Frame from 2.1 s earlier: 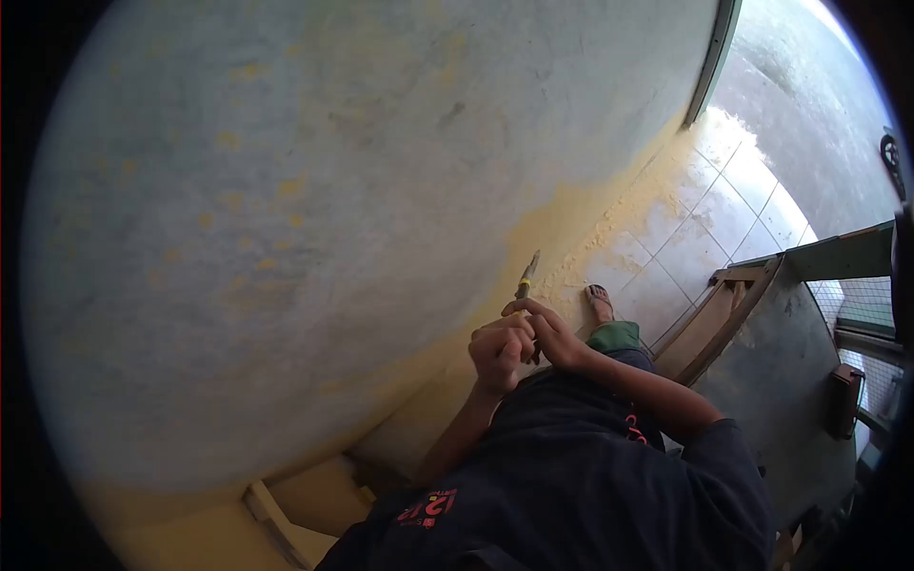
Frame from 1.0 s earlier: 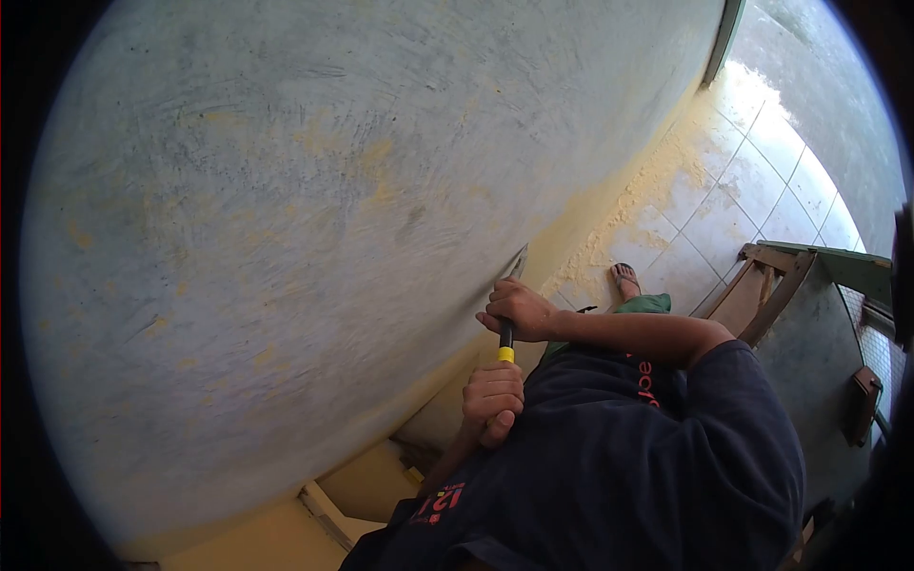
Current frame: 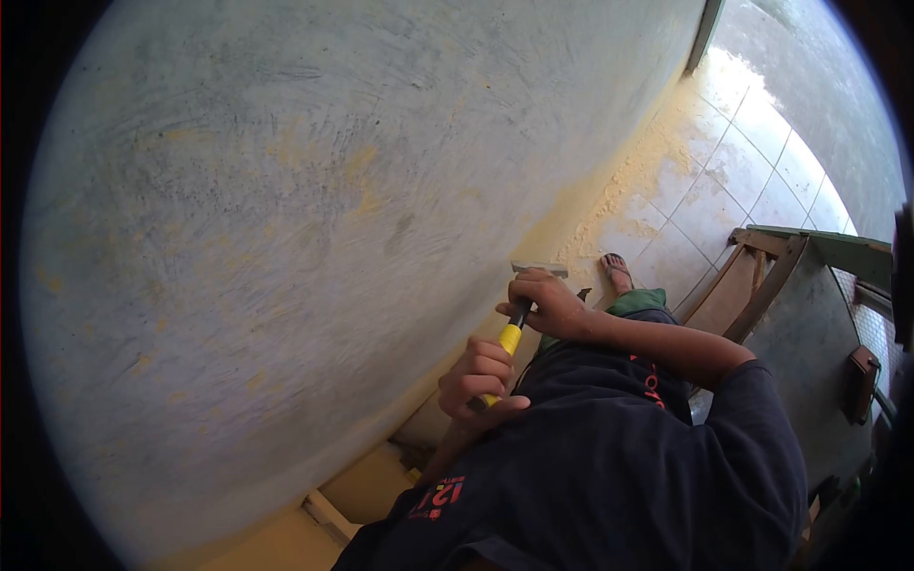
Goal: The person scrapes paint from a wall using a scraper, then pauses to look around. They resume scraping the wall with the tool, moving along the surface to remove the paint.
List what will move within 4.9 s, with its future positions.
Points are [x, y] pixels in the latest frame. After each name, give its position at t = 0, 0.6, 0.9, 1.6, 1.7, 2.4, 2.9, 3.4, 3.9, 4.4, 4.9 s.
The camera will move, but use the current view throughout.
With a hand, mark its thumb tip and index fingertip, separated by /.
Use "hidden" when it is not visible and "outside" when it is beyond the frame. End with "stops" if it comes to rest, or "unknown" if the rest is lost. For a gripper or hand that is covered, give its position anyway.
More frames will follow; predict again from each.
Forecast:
scraper with yellow and black handle: [516, 323] [512, 327] [516, 322] [522, 320] [524, 318] [523, 322] [530, 326] [562, 343] [574, 433] [633, 395] [632, 402]
left hand: [536, 403]/[505, 386] [522, 421]/[519, 404] [525, 404]/[528, 395] [543, 389]/[541, 385] [545, 388]/[547, 383] [549, 388]/[550, 382] [567, 398]/[565, 391] [597, 410]/[587, 406] [580, 452]/[575, 455] [625, 407]/[625, 412] [657, 415]/[654, 417]
right hand: [501, 317]/[522, 312] [483, 304]/[509, 310] [490, 303]/[510, 305] [493, 312]/[516, 311] [496, 306]/[520, 306] [491, 317]/[514, 316] [495, 317]/[521, 316] [543, 337]/[554, 327] [772, 328]/[766, 329] [849, 369]/[845, 368] [852, 365]/[845, 364]

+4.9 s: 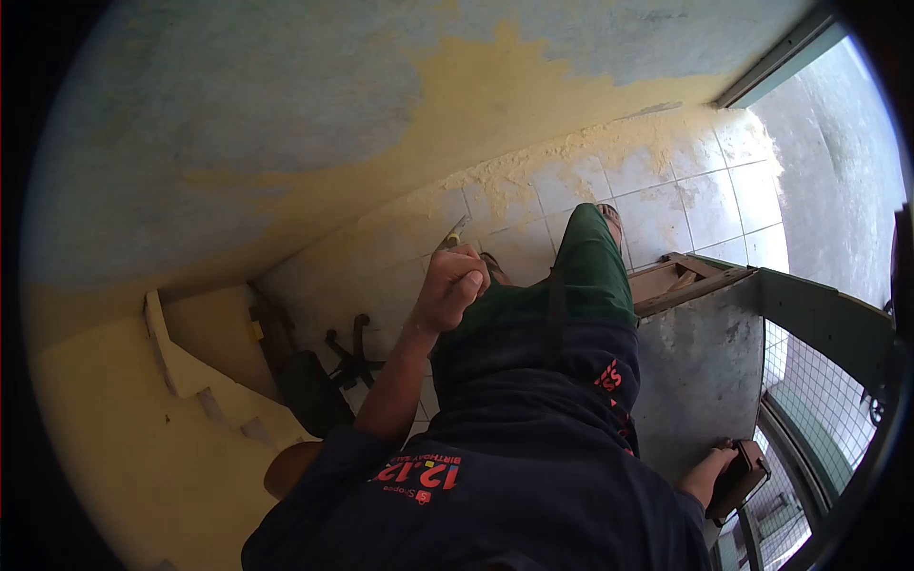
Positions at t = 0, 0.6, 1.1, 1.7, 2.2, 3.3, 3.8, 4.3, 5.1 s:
scraper with yellow and black handle: [453, 244] [438, 274] [431, 288] [423, 205] [413, 108] [396, 86] [398, 93] [414, 95] [413, 106]
left hand: [478, 281]/[475, 293] [465, 298]/[469, 314] [458, 314]/[462, 326] [357, 261]/[349, 223] [345, 90]/[340, 72] [386, 140]/[385, 155] [390, 146]/[387, 163] [398, 152]/[394, 161] [413, 182]/[405, 185]
right hand: [732, 454]/[725, 449] [749, 444]/[736, 438] [751, 433]/[741, 432] [433, 249]/[429, 185] [399, 111]/[413, 130] [383, 63]/[398, 78] [388, 67]/[403, 82] [403, 69]/[417, 82] [398, 72]/[411, 84]

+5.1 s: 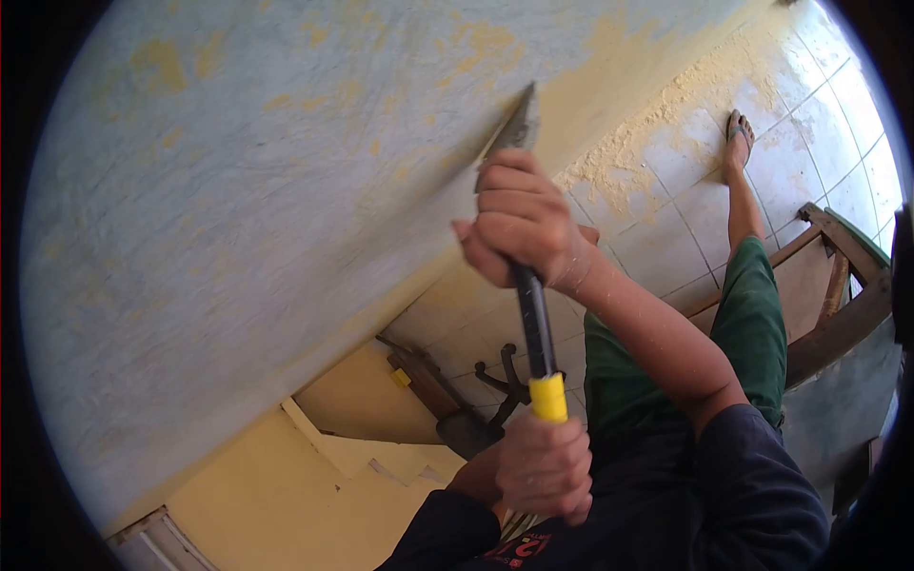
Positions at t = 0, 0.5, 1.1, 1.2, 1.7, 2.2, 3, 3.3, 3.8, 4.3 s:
scraper with yellow and black handle: [534, 317] [532, 320] [537, 310] [549, 295] [551, 304] [558, 306] [575, 281] [580, 272] [595, 258] [616, 257]
left hand: [589, 496]/[575, 475] [593, 497]/[575, 472] [590, 482]/[579, 464] [596, 460]/[584, 445] [610, 472]/[595, 456] [615, 478]/[599, 462] [636, 458]/[610, 434] [643, 451]/[619, 432] [653, 433]/[628, 417] [684, 447]/[656, 426]
right hand: [461, 227]/[502, 249] [459, 229]/[504, 254] [466, 224]/[504, 241] [478, 206]/[513, 225] [485, 211]/[522, 231] [485, 212]/[529, 234] [506, 197]/[536, 218] [519, 181]/[551, 204] [528, 167]/[563, 191] [537, 158]/[580, 181]

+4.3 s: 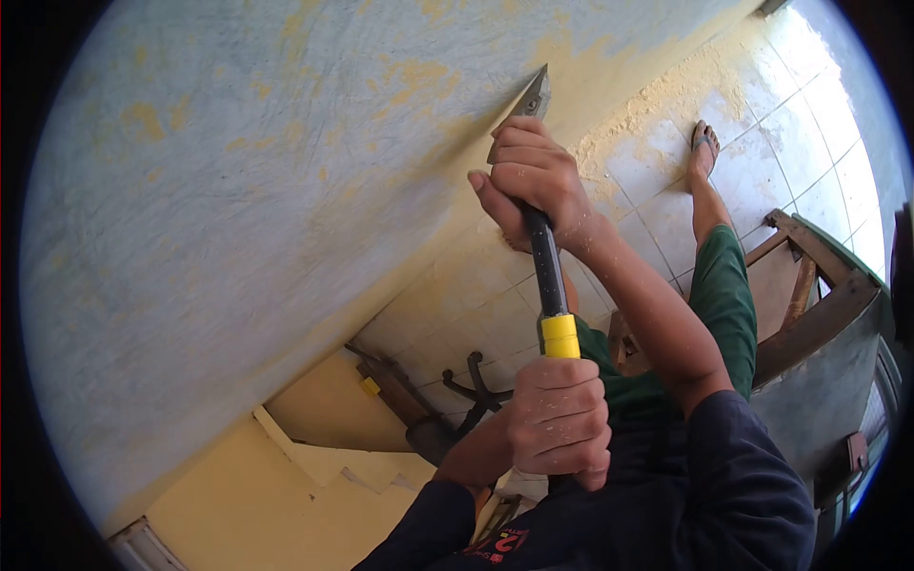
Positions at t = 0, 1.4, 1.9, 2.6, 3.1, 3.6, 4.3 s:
scraper with yellow and black handle: [547, 267] [560, 282] [572, 274] [589, 246] [603, 275] [600, 227] [587, 267]
left hand: [620, 446]/[593, 426] [616, 473]/[600, 464] [649, 476]/[622, 454] [663, 449]/[631, 426] [684, 479]/[653, 445] [680, 413]/[646, 393] [657, 466]/[629, 436]
right hand: [478, 176]/[518, 196] [481, 173]/[522, 202] [482, 150]/[526, 179] [500, 137]/[535, 164] [509, 156]/[546, 188] [529, 124]/[560, 159] [500, 148]/[539, 178]

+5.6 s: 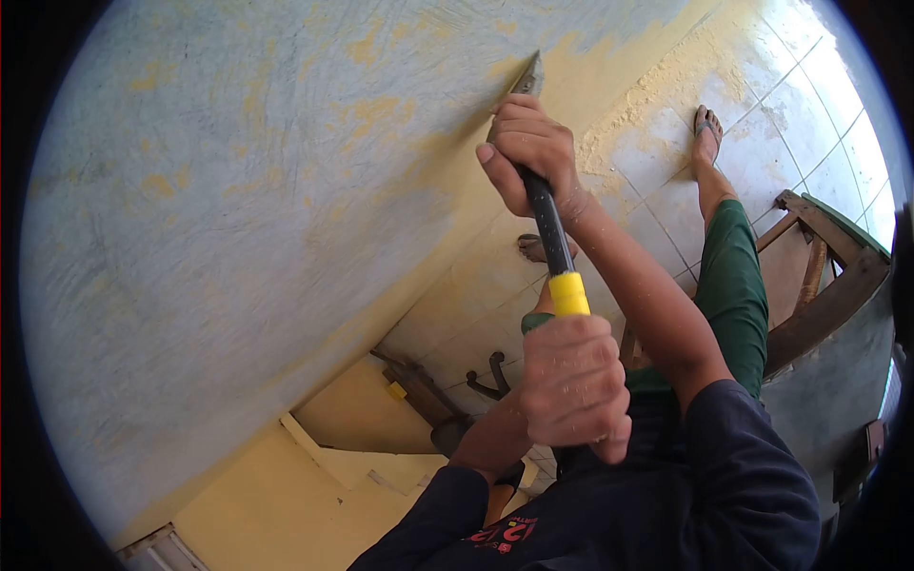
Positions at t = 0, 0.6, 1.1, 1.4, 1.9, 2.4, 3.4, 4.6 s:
scraper with yellow and black handle: [553, 237] [568, 210] [591, 200] [604, 192] [621, 187] stops
left hand: [633, 409]/[611, 393] [646, 373]/[626, 365] [679, 357]/[656, 346] [698, 347]/[671, 340] [718, 338]/[703, 334] [718, 340]/[699, 338] [714, 322]/[690, 322] [714, 306]/[695, 308]
right hand: [478, 146]/[512, 167] [502, 146]/[529, 162] [522, 134]/[553, 149] [524, 125]/[559, 141] [532, 118]/[565, 134] [539, 118]/[568, 134] [536, 120]/[565, 135] [550, 121]/[572, 135]

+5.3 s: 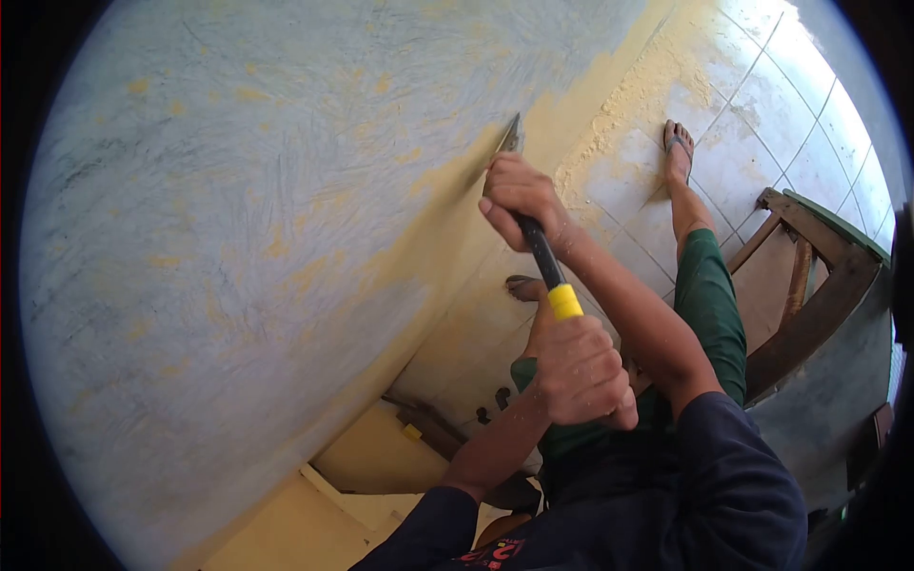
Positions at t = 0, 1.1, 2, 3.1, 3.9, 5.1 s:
scraper with yellow and black handle: [547, 261] [556, 233] [558, 255] [574, 235] [583, 379] [611, 347]
left hand: [628, 384]/[610, 385] [630, 341]/[621, 341] [649, 355]/[635, 360] [654, 320]/[639, 325] [590, 449]/[590, 438] [639, 385]/[640, 370]
right hand: [486, 199]/[508, 210] [491, 184]/[512, 196] [486, 204]/[514, 213] [505, 177]/[525, 188] [597, 357]/[587, 332] [608, 357]/[612, 354]

